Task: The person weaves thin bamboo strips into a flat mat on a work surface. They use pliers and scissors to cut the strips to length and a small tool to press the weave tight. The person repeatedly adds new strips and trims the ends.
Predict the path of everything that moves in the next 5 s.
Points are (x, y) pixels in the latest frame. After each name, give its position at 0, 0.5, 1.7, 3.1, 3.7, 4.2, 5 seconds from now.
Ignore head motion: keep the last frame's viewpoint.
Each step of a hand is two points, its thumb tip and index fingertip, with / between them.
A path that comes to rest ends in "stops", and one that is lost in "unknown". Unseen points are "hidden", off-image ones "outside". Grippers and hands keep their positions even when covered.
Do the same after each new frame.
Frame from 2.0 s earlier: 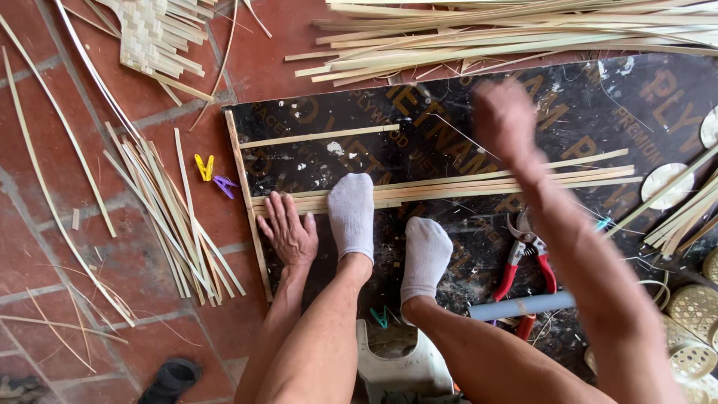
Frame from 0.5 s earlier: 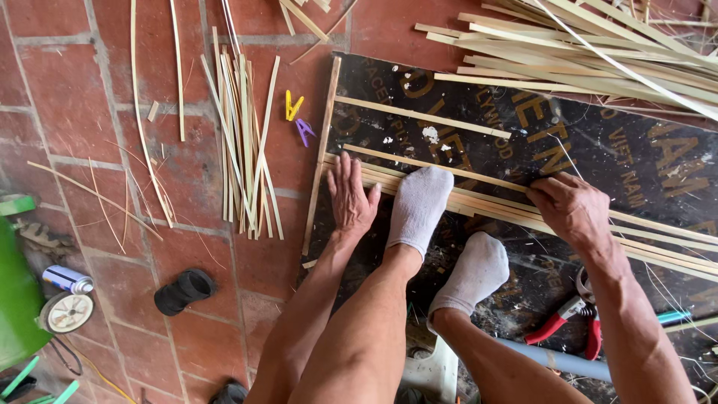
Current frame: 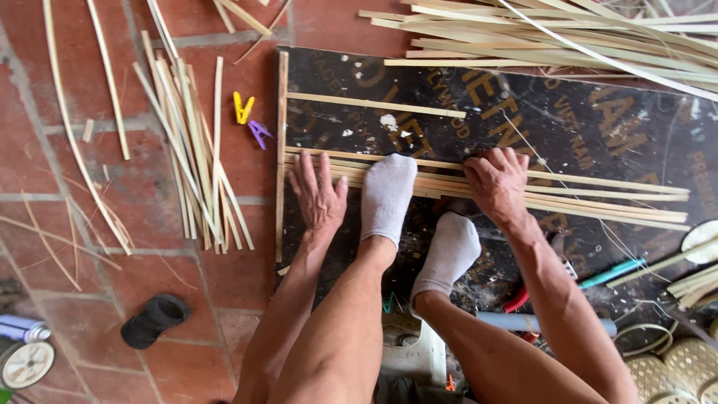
long bamboo strip: hidden hidden (510, 144) (487, 174) (484, 176) hidden hidden
long bamboo strip: hidden hidden hidden hidden hidden (640, 26) (495, 162)
left hand: (345, 179)/(323, 154) (343, 179)/(317, 153) (347, 167)/(315, 145) (346, 172)/(319, 147) (344, 173)/(317, 149) (345, 171)/(314, 148) (353, 161)/(319, 137)
right hand: (466, 169)/(467, 165) (457, 173)/(462, 174) (512, 143)/(506, 135) (467, 172)/(470, 164) (553, 137)/(593, 114) (684, 28)/(682, 35) (491, 161)/(496, 157)

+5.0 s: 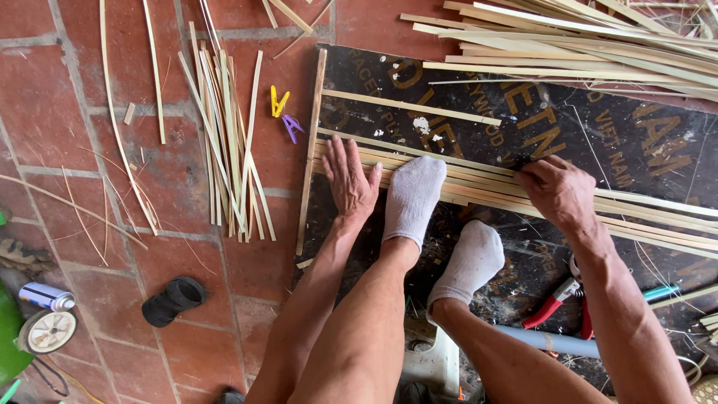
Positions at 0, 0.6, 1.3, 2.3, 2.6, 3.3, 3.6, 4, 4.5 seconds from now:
bundle of long bamboo strips: (589, 50) (589, 50) (589, 50) (589, 50) (589, 50) (645, 59) (647, 58) (630, 41) (630, 41)
left hand: (380, 164)/(349, 138) (381, 165)/(355, 139) (376, 169)/(349, 143) (376, 169)/(353, 137) (374, 171)/(353, 139) (374, 173)/(350, 145) (375, 170)/(351, 142) (370, 122)/(366, 91) (375, 160)/(351, 133)
right hand: (523, 175)/(527, 171) (522, 168)/(529, 167) (500, 176)/(503, 174) (474, 203)/(493, 171) (474, 204)/(492, 173) outside (716, 45)/outside outside (556, 149)/(555, 143)

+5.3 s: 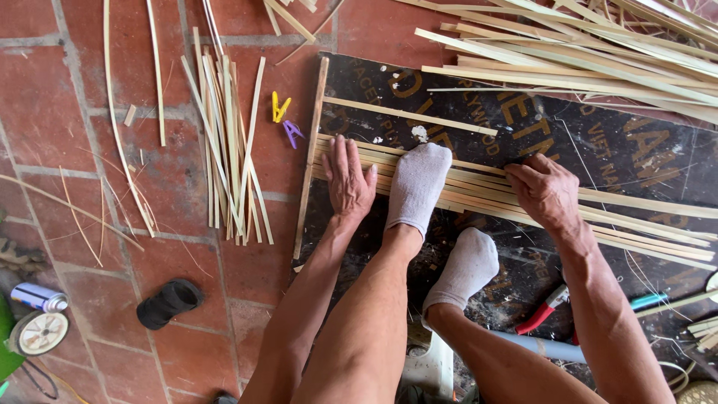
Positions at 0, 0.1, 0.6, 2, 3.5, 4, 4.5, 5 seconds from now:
long bamboo strip: hidden hidden hidden (637, 97) (519, 178) hidden hidden hidden
left hand: (375, 168)/(348, 140) (374, 169)/(348, 142) (370, 171)/(344, 145) (372, 167)/(344, 141) (374, 166)/(355, 138) (359, 173)/(344, 150) (336, 172)/(315, 147) (337, 171)/(317, 146)
right hand: (509, 174)/(508, 168) (508, 177)/(507, 169) (501, 182)/(502, 177) (644, 96)/(643, 88) (488, 170)/(491, 168) (597, 133)/(625, 107) (640, 106)/(653, 94) (522, 158)/(524, 162)

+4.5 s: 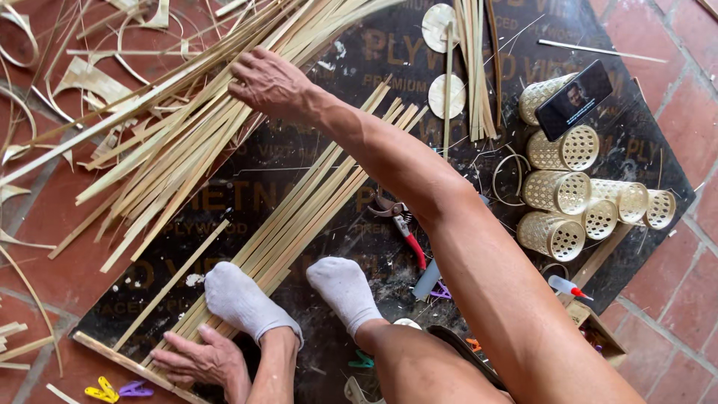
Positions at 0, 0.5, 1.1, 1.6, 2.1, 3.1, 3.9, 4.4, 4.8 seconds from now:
short bamboo strip: (172, 285) (172, 285) (172, 285) (172, 285) (152, 238) (122, 233) stops
long bamboo strip: hidden (210, 201) (265, 170) (249, 176) (245, 181) (239, 187) (239, 187) (239, 187) hidden
long bamboo strip: hidden hidden hidden hidden hidden (213, 175) (272, 150) (283, 168) (253, 174)
left hand: (204, 326)/(167, 336) (202, 324)/(165, 334) (202, 294)/(162, 306) (203, 284)/(166, 290) (202, 282)/(160, 291) (203, 283)/(159, 298) stops
right hand: (233, 91)/(227, 79) (210, 201)/(220, 197) (269, 184)/(275, 179) (257, 170)/(261, 168) (252, 174)/(254, 171) (180, 206)/(188, 198) (265, 167)/(273, 160) (266, 183)/(267, 180) (240, 189)/(244, 183)

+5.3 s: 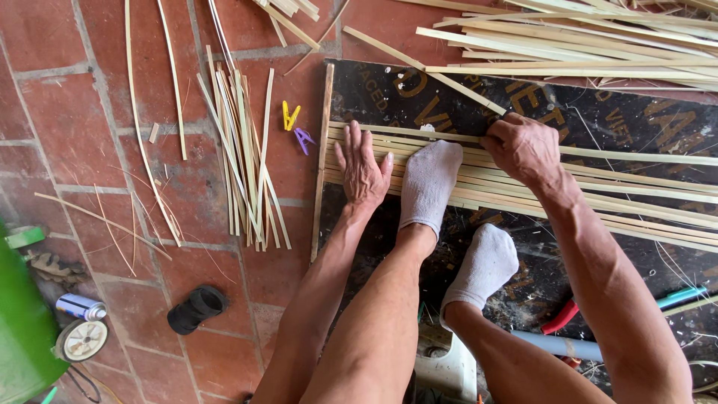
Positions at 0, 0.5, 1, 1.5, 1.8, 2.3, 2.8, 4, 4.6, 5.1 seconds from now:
long bamboo strip: (533, 147) (536, 151) (556, 164) (556, 164) (556, 164) hidden hidden hidden hidden hidden
long bamboo strip: hidden hidden hidden hidden hidden hidden hidden outside (616, 85) (519, 129)
long bamboo strip: hidden hidden hidden hidden hidden hidden hidden outside (639, 73) (519, 125)
right hand: (483, 140)/(493, 140) (484, 144)/(491, 140) (495, 180)/(507, 152) (488, 189)/(520, 155) (489, 186)/(521, 152) (678, 85)/(683, 57) outside outside (628, 98)/(630, 89) (495, 122)/(492, 111)

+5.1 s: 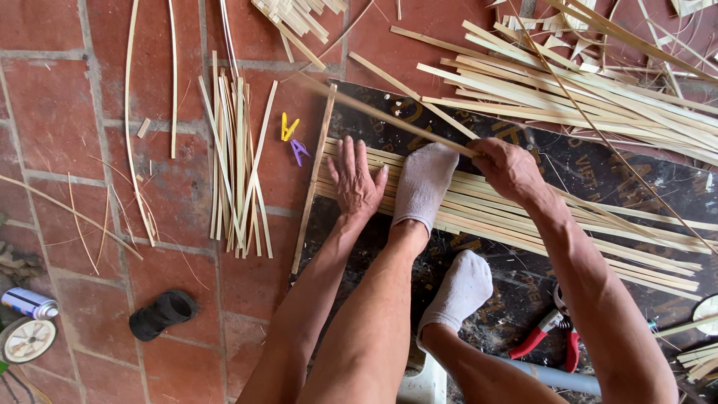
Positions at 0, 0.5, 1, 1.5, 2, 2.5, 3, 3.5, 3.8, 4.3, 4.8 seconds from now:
long bamboo strip: (499, 166) (539, 160) (524, 175) (527, 186) hidden hidden hidden hidden hidden hidden hidden
long bamboo strip: (499, 163) (550, 157) (529, 173) (527, 181) (551, 164) (525, 173) (521, 181) hidden hidden hidden hidden
long bamboo strip: hidden hidden hidden hidden hidden hidden hidden (664, 126) (641, 102) (542, 166) (533, 174)
right hand: (478, 157)/(476, 148) (549, 166)/(556, 164) (521, 178)/(529, 171) (520, 174)/(525, 175) (546, 166)/(547, 161) (512, 171)/(518, 169) (500, 176)/(509, 179) (638, 115)/(647, 112) (638, 109)/(632, 107) (565, 172)/(570, 171) (535, 174)/(543, 166)

